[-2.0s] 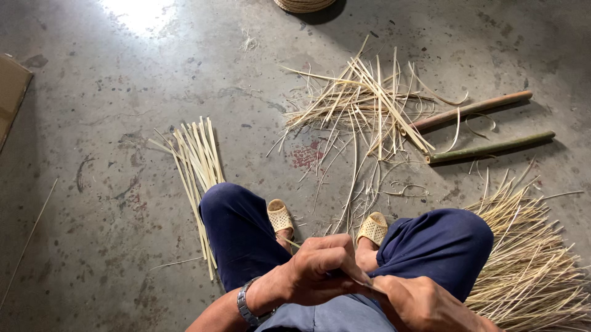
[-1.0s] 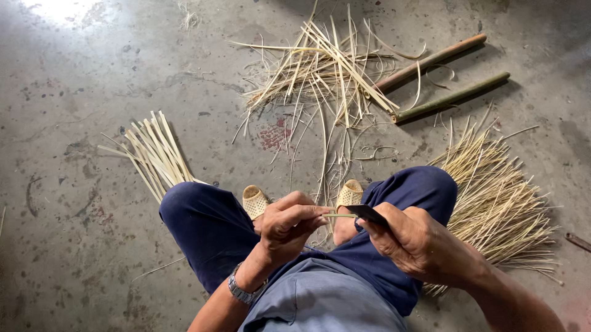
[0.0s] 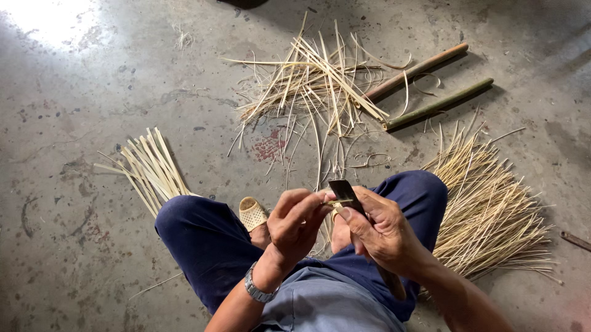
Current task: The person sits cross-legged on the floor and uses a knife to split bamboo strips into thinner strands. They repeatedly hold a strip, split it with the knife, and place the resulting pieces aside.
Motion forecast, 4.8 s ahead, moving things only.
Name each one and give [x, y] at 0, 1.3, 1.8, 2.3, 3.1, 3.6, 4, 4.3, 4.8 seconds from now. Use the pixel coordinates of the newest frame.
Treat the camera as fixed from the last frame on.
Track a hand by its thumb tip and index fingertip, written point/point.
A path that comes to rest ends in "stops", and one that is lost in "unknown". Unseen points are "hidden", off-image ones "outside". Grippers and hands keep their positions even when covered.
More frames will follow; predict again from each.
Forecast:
dark-bladed knife with wooden handle: [363, 226] [377, 211] [362, 205] [354, 208] [352, 202] [345, 197] [364, 210] [361, 205] [358, 209]
long thin bamboo strip: [332, 203] [331, 184] [329, 201] [354, 201] [354, 195] [353, 185] [369, 162] [384, 141] [392, 132]
left hand: [329, 206]/[321, 193] [316, 208]/[309, 187] [319, 214]/[319, 200] [327, 214]/[324, 203] [311, 217]/[308, 198] [316, 201]/[315, 190] [306, 206]/[305, 190] [307, 202]/[308, 188] [316, 190]/[317, 177]
right hand: [346, 214]/[330, 197] [360, 190]/[345, 175] [353, 215]/[339, 209] [349, 222]/[334, 213] [343, 207]/[334, 199] [333, 202]/[329, 190] [340, 188]/[327, 176] [337, 183]/[337, 169] [332, 182]/[320, 169]

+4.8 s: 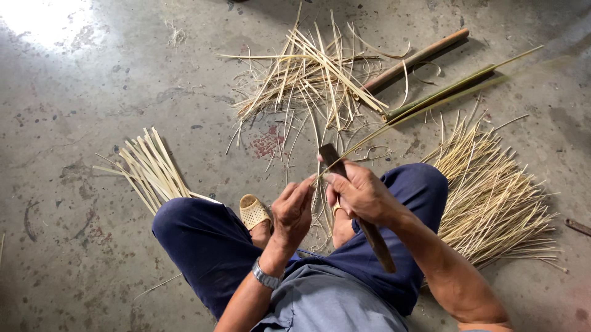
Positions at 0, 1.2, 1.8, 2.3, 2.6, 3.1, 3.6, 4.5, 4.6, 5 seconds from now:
dark-bladed knife with wooden handle: [356, 205] [337, 200] [332, 196] [331, 207] [328, 207] [328, 212] [324, 212] stops
long thin bamboo strip: [388, 125] [385, 120] [381, 128] [366, 116] [396, 98] [403, 96] [387, 94] [386, 91] [386, 95] [389, 87]
left hand: [313, 187]/[313, 174] [283, 173]/[278, 165] [286, 178]/[282, 171] [266, 205]/[265, 192] [277, 201]/[277, 196] [286, 200]/[283, 183] [278, 208]/[279, 205] [279, 210]/[278, 206] [280, 210]/[280, 207] [283, 206]/[282, 206]
right hand: [329, 178]/[317, 165] [312, 167]/[294, 156] [301, 172]/[302, 169] [304, 179]/[300, 183] [298, 184]/[300, 194] [297, 186]/[292, 191] [295, 189]/[291, 193] [295, 190]/[286, 188] [294, 189]/[289, 190] [291, 193]/[288, 194]

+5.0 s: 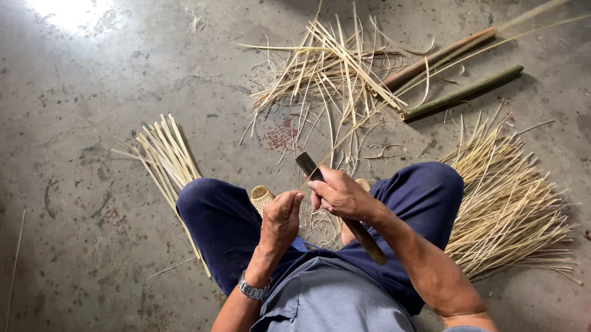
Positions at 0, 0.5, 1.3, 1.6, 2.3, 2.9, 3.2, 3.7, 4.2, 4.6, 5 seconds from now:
dark-bladed knife with wooden handle: [340, 206] [346, 207] [338, 210] [338, 218] [338, 220] [335, 229] [336, 231] [340, 234] [339, 244] [346, 214] [341, 216]
long thin bamboo strip: [420, 81] [423, 86] [396, 90] [375, 132] [387, 130] [338, 133] [319, 152] [305, 150] [296, 142] [273, 125] [294, 151]
left hand: [302, 195]/[301, 195] [299, 204]/[296, 193] [300, 202]/[298, 203] [302, 202]/[302, 196] [301, 203]/[298, 209] [306, 210]/[303, 213] [299, 194]/[291, 187] [308, 181]/[305, 177] [301, 164]/[299, 160] [291, 160]/[292, 158] [283, 171]/[283, 166]
right hand: [311, 183]/[308, 184] [319, 180]/[311, 180] [307, 188]/[311, 190] [305, 197]/[305, 200] [306, 202]/[308, 206] [309, 211]/[306, 210] [311, 215]/[306, 210] [310, 212]/[310, 209] [315, 220]/[314, 221] [322, 192]/[324, 201] [318, 197]/[319, 202]

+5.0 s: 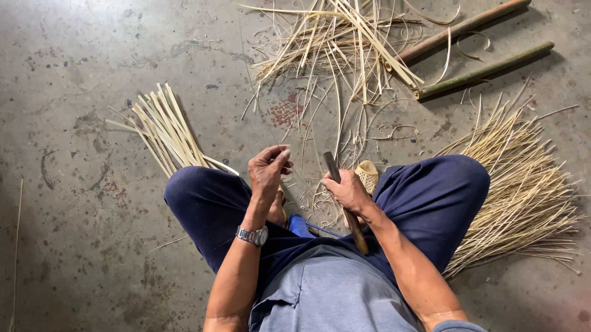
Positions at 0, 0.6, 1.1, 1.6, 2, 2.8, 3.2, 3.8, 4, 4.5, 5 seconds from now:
dark-bladed knife with wooden handle: [345, 201] [332, 188] [326, 195] [386, 199] [396, 232] [378, 257] [359, 265] [353, 264] [359, 262] [395, 251] [422, 237]
long thin bamboo strip: [300, 129] [288, 143] [208, 89] [312, 141] [346, 224] [345, 248] [343, 259] [341, 260] [340, 257] [276, 210] [311, 199]
left hand: [287, 152]/[287, 146] [260, 118]/[274, 118] outside [299, 148]/[306, 140] [340, 237]/[336, 225] [341, 253]/[338, 243] [342, 265]/[340, 253] [343, 262]/[342, 251] [344, 261]/[341, 248] [355, 246]/[351, 223] [353, 243]/[343, 235]
right hand: [322, 180]/[323, 185] [317, 193]/[320, 196] [318, 202]/[322, 202] [377, 166]/[362, 164] [386, 241]/[370, 226] [369, 268]/[359, 247] [370, 281]/[354, 251] [369, 282]/[353, 255] [370, 275]/[362, 255] [363, 247]/[363, 241] [387, 225]/[388, 226]

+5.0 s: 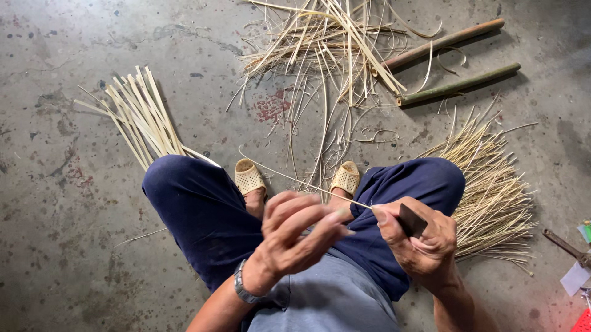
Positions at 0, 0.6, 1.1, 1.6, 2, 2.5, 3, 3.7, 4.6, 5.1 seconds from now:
dark-bladed knife with wooden handle: [412, 221] [398, 244] [372, 261] [366, 260] [364, 260] [364, 265] [359, 276] [362, 257] [373, 233] [378, 225]
long thin bamboo strip: [305, 184] [360, 239] [354, 253] [350, 254] [348, 253] [350, 257] [280, 215] [269, 209] [275, 191] [344, 212]
left hand: [346, 226]/[341, 216] [352, 241]/[357, 233] [353, 258]/[353, 245] [350, 257]/[350, 243] [350, 255]/[351, 242] [353, 260]/[353, 248] [346, 273]/[347, 259] [342, 254]/[348, 217] [349, 240]/[343, 215] [369, 227]/[358, 191]
right hand: [378, 210]/[380, 211] [391, 257]/[379, 238] [375, 276]/[366, 250] [371, 276]/[361, 253] [370, 276]/[362, 258] [375, 280]/[372, 269] [375, 282]/[362, 261] [368, 269]/[357, 237] [370, 252]/[361, 225] [365, 240]/[357, 215]

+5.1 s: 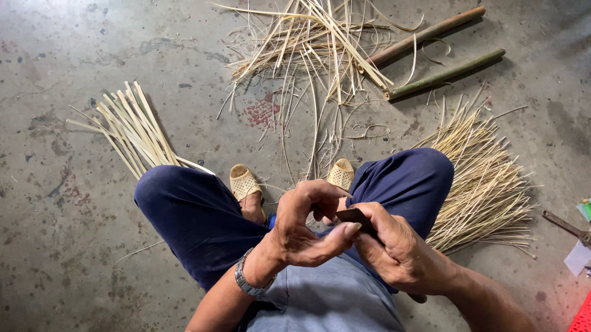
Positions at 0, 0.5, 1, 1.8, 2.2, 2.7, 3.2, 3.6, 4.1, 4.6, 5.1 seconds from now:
dark-bladed knife with wooden handle: [362, 224] [379, 219] [382, 213] [397, 218] [411, 218] [440, 198] [416, 192] [386, 154] [367, 159] [337, 173] [371, 217]
long thin bamboo strip: [328, 214] [338, 212] [343, 205] [286, 170] [285, 174] [347, 170] [359, 148] [384, 89] [351, 127] [335, 127] [335, 192]
left hand: [353, 226]/[339, 192] [344, 253]/[334, 192] [354, 230]/[340, 191] [358, 209]/[352, 186] [362, 206]/[359, 182] [307, 181]/[311, 156] [306, 144]/[319, 144] [335, 182]/[334, 179] [322, 140]/[321, 104] [338, 115]/[338, 98] [323, 204]/[323, 194]
right hand: [351, 240]/[341, 216] [363, 224]/[352, 206] [371, 219]/[364, 201] [386, 211]/[377, 194] [389, 225]/[380, 199] [427, 178]/[417, 180] [397, 164]/[387, 151] [366, 124]/[361, 123] [345, 145]/[342, 153] [319, 169]/[322, 164] [374, 180]/[361, 184]

